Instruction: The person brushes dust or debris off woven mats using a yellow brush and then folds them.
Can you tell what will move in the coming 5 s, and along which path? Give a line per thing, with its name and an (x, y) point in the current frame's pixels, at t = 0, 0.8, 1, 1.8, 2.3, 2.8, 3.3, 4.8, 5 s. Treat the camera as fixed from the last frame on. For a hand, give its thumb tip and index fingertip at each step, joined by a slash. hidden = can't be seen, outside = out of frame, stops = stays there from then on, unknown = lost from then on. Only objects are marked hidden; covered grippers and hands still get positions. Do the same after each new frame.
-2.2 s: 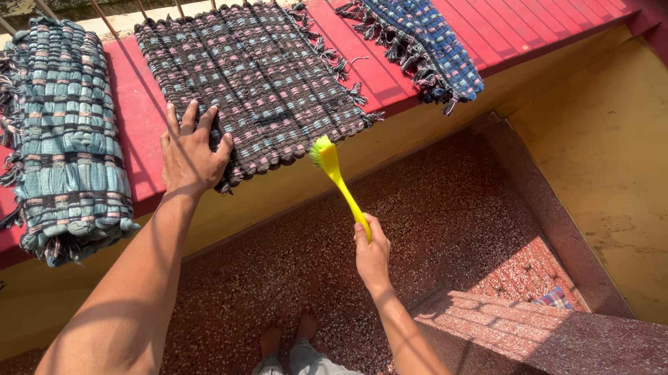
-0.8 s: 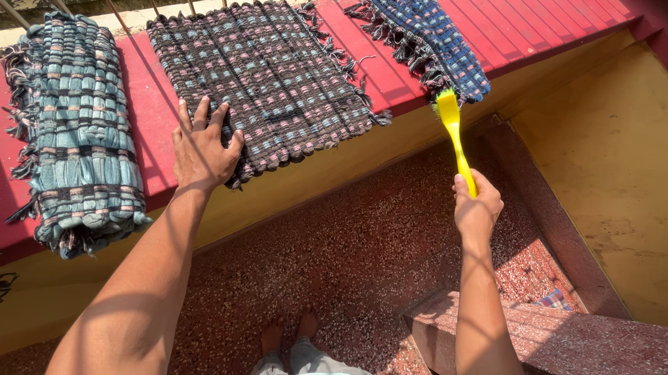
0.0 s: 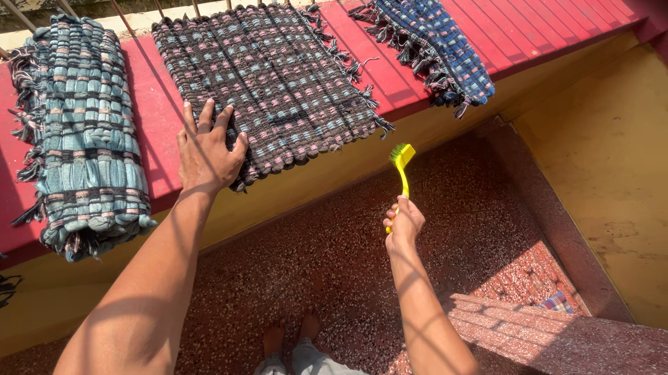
yellow scrub brush: (403, 181) (314, 195) (273, 208) (298, 164) (344, 78) (302, 51) (277, 43) (251, 46) (261, 47)
left hand: (243, 137)/(228, 108) (222, 128)/(224, 112) (220, 126)/(222, 110) (225, 127)/(223, 110) (225, 129)/(222, 109) (228, 132)/(223, 110) (231, 135)/(213, 106) (215, 86)/(194, 65) (215, 92)/(197, 71)
right hand: (403, 194)/(396, 192) (329, 236)/(335, 224) (310, 251)/(315, 236) (328, 196)/(333, 182) (355, 103)/(357, 94) (330, 59)/(329, 52) (307, 58)/(304, 49) (282, 50)/(278, 47) (287, 61)/(283, 51)

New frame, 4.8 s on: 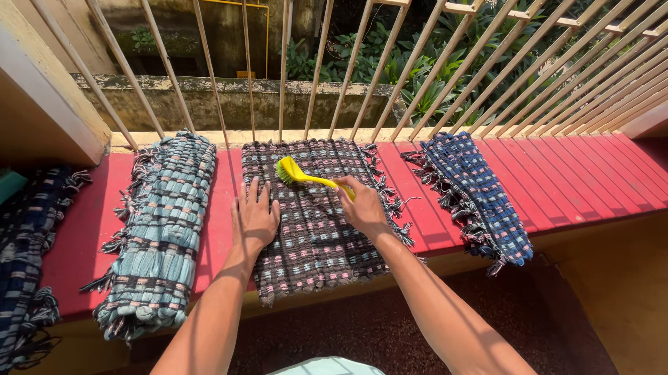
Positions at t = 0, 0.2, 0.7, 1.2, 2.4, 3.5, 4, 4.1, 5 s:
yellow scrub brush: (314, 179) (322, 182) (357, 171) (373, 218) (423, 200) (474, 259) (555, 274) (557, 273) (496, 191)
brown woven mat with pink and blue checks: (315, 216) (315, 216) (315, 216) (319, 218) (326, 211) (433, 170) (481, 189) (481, 196) (510, 197)
left hand: (276, 201)/(265, 181) (275, 204)/(265, 185) (275, 203)/(260, 183) (281, 204)/(269, 200) (347, 209)/(328, 181) (423, 167)/(409, 152) (466, 199)/(444, 187) stops
right hand: (338, 188)/(336, 182) (340, 197)/(339, 187) (375, 182)/(377, 177) (393, 237)/(397, 227) (436, 232)/(433, 235) (476, 295)/(473, 285) (555, 313)/(554, 303) (553, 307)/(556, 298) (497, 219)/(502, 212)

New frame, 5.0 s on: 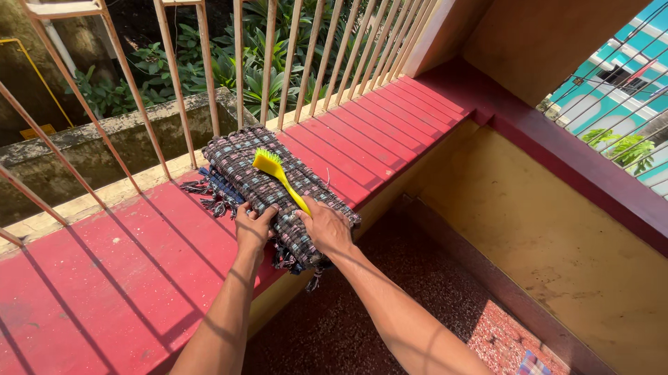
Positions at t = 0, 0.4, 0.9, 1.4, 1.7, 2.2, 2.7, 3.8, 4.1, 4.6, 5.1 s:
yellow scrub brush: (286, 183) (288, 186) (285, 188) (122, 282) (16, 314) outside outside outside outside (155, 268) (165, 263)
light blue woven mat: outside outside outside outside (64, 305) (13, 334) outside outside outside outside (28, 365)
left hand: (275, 204)/(254, 197) (276, 208)/(254, 202) (149, 281)/(113, 258) (71, 355)/(16, 306) outside/(4, 337) (35, 363)/outside outside outside outside (147, 326)/(138, 284) outside
right hand: (298, 213)/(304, 200) (301, 211)/(308, 206) (293, 216)/(301, 209) (156, 323)/(172, 309) (51, 361)/(75, 330) outside/(30, 354) outside outside outside (169, 303)/(182, 289) (190, 301)/(203, 289)

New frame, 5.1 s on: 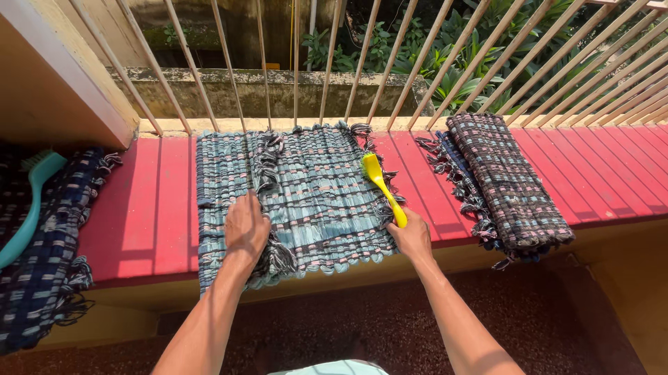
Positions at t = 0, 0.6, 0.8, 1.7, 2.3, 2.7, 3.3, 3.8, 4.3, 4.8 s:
yellow scrub brush: (384, 189) (416, 198) (438, 198) (254, 219) (325, 201) (329, 203) (352, 198) (271, 190) (340, 182) (210, 201)
light blue woven mat: (294, 206) (277, 212) (291, 207) (274, 209) stops
left hand: (261, 215)/(253, 198) (147, 230)/(125, 205) (164, 225)/(152, 192) (225, 234)/(215, 202) (215, 234)/(209, 207) (210, 231)/(205, 207) (202, 230)/(200, 207) (166, 238)/(160, 211) (172, 243)/(165, 215) (170, 242)/(165, 213)
right hand: (387, 223)/(397, 220) (423, 232)/(432, 225) (440, 229)/(447, 223) (266, 254)/(263, 233) (340, 217)/(341, 202) (344, 219)/(344, 205) (348, 223)/(361, 206) (276, 229)/(282, 213) (340, 195)/(352, 186) (220, 231)/(234, 213)

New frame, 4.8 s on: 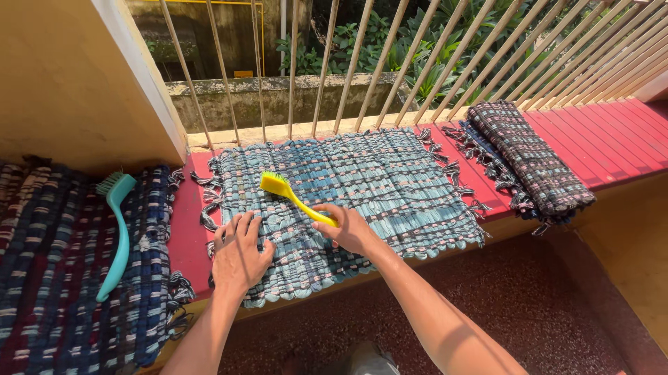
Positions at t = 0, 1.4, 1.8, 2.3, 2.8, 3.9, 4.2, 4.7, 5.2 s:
yellow scrub brush: (297, 201) (318, 198) (317, 173) (260, 189) (261, 184) (265, 205) (295, 177) (275, 208) (271, 176)
right hand: (313, 226)/(316, 210) (338, 223)/(348, 222) (333, 185)/(334, 174) (279, 194)/(276, 182) (277, 195)/(275, 184) (283, 215)/(278, 199) (304, 194)/(303, 179) (295, 210)/(288, 200) (287, 187)/(285, 173)

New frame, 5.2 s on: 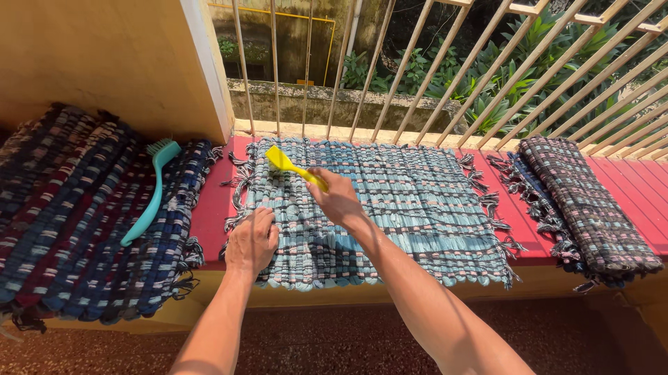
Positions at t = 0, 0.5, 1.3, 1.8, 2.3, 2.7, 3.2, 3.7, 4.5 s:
yellow scrub brush: (295, 170) (289, 172) (299, 188) (351, 178) (310, 200) (279, 202) (258, 190) (251, 182) (279, 193)
left hand: (271, 227)/(271, 215) (273, 226)/(271, 215) (273, 226)/(272, 209) (273, 226)/(272, 210) (310, 196)/(322, 214) (280, 208)/(274, 218) (255, 197)/(249, 206) (256, 196)/(251, 211) (272, 207)/(262, 220)
right hand: (309, 183)/(310, 170) (306, 178)/(308, 169) (318, 198)/(318, 183) (352, 192)/(361, 178) (315, 220)/(305, 216) (382, 233)/(387, 213) stops

